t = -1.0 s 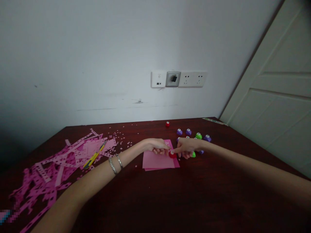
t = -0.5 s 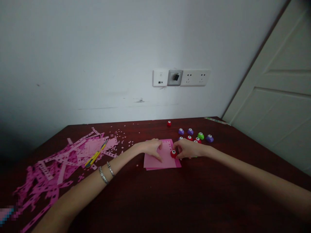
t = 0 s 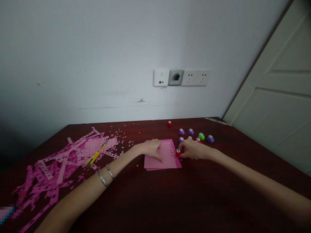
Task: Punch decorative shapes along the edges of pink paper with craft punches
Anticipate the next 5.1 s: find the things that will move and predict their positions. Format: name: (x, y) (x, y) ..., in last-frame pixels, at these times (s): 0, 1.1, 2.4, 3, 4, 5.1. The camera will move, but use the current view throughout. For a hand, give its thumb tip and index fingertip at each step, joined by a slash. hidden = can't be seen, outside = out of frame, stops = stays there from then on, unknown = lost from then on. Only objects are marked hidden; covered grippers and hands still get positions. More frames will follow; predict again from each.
red craft punch: (178, 153) (179, 143) stops
red craft punch: (170, 124) (170, 124) (168, 123) (159, 129) (168, 150) (180, 153)
left hand: (162, 161)/(161, 149) (166, 142)/(161, 141) (169, 125)/(166, 123) (159, 132)/(158, 131) (168, 156)/(168, 152) (148, 145)/(147, 144)
right hand: (180, 156)/(181, 155) (179, 142)/(185, 146) (183, 158)/(189, 165) (186, 145)/(193, 154) (173, 155)/(170, 149) (183, 156)/(182, 154)

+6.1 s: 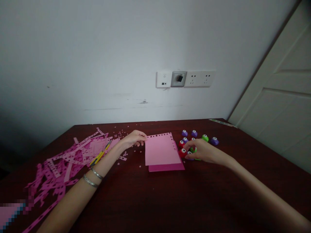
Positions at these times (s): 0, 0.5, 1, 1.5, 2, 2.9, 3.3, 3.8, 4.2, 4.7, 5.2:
red craft punch: (183, 153) (183, 153) (183, 153) (183, 153) (182, 153) (180, 157) (178, 161) (178, 161) stops
light pink paper sheet with punched edges: (161, 150) (162, 150) (162, 150) (162, 151) (162, 150) (164, 155) (163, 159) stops
left hand: (148, 141)/(147, 140) (148, 141)/(148, 140) (149, 141)/(148, 140) (149, 142)/(148, 141) (148, 142)/(148, 141) (151, 145)/(150, 144) (152, 147)/(151, 148) (168, 173)/(168, 150) unknown
right hand: (186, 157)/(184, 154) (186, 157)/(183, 154) (185, 157)/(183, 155) (185, 157)/(183, 154) (185, 157)/(182, 154) (183, 160)/(180, 157) (181, 164)/(177, 161) (182, 164)/(177, 161) (183, 167)/(180, 163) (183, 164)/(182, 160) (178, 159)/(189, 174)

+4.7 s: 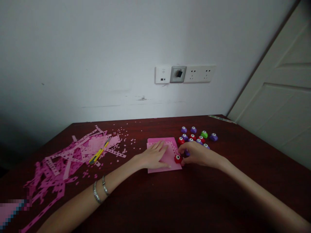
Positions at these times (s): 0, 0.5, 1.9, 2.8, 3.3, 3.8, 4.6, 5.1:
left hand: (171, 167)/(169, 145) (172, 151)/(171, 160) (181, 161)/(173, 163) (166, 169)/(169, 147) unknown
right hand: (182, 161)/(181, 156) (177, 156)/(188, 170) (179, 160)/(184, 166) (180, 162)/(176, 157) (181, 161)/(178, 158) (180, 158)/(180, 157) (175, 154)/(188, 167) (177, 159)/(188, 165)

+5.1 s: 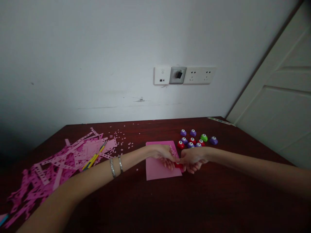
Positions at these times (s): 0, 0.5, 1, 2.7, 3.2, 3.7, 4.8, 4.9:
left hand: (181, 164)/(176, 168) (175, 165)/(174, 167) (181, 164)/(175, 169) (178, 164)/(174, 169) (170, 168)/(170, 151) unknown

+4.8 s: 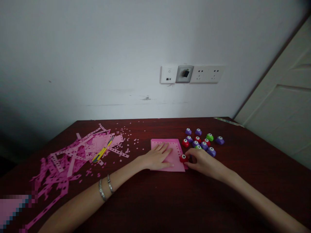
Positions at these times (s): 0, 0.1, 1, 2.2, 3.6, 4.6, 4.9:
red craft punch: (183, 159) (183, 158) (184, 158) (192, 162) (201, 162) stops
right hand: (186, 163)/(185, 160) (186, 162)/(185, 159) (187, 161)/(186, 160) (198, 164)/(196, 163) (205, 160)/(212, 162) (188, 173)/(186, 172) (187, 170)/(187, 173)

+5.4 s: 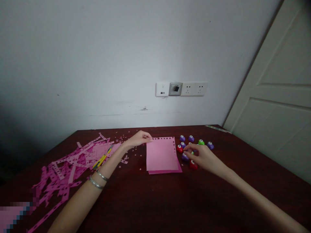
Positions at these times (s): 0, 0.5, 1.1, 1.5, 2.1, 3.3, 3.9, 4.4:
light pink paper sheet with punched edges: (162, 154) (161, 144) (161, 144) (167, 153) (163, 162) (166, 160) (168, 161) (169, 161)
left hand: (153, 141)/(153, 142) (149, 134)/(150, 135) (149, 135)/(149, 136) (157, 137)/(158, 133) (166, 145)/(169, 148) (167, 147)/(170, 149) (167, 146)/(169, 148) (169, 143)/(169, 144)
right hand: (185, 153)/(183, 154) (177, 150)/(176, 153) (176, 147)/(175, 145) (174, 146)/(172, 146) (172, 146)/(169, 147) (170, 147)/(169, 149) (169, 143)/(170, 145) (170, 144)/(169, 146)

